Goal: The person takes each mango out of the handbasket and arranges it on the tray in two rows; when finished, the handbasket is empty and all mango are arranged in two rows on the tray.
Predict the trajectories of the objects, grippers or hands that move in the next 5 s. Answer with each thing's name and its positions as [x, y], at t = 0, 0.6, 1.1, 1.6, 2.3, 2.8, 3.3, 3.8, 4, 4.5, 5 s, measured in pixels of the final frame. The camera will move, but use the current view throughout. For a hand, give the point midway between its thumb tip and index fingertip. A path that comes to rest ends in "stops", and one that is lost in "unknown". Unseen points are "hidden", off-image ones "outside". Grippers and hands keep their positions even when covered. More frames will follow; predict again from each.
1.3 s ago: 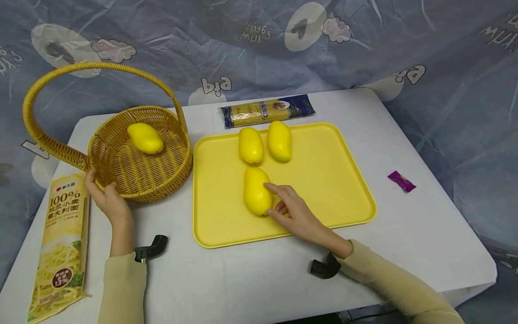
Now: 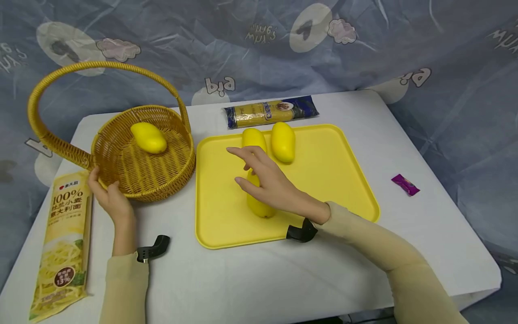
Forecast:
right hand: [238, 164] [190, 153] [164, 140] [158, 127] [148, 129] [142, 144] [147, 151] [145, 145] [146, 151] [150, 154] [148, 155]

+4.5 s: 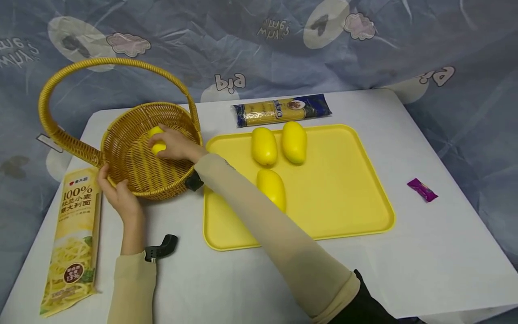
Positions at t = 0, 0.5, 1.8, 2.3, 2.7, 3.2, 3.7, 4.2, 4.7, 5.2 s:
yellow mango: [158, 140] [154, 140] [274, 160] [300, 172] [307, 181] [309, 188] [307, 191] [303, 190] stops
right hand: [158, 152] [156, 154] [277, 179] [303, 187] [309, 195] [309, 201] [309, 204] [312, 201] [315, 182] [319, 148]

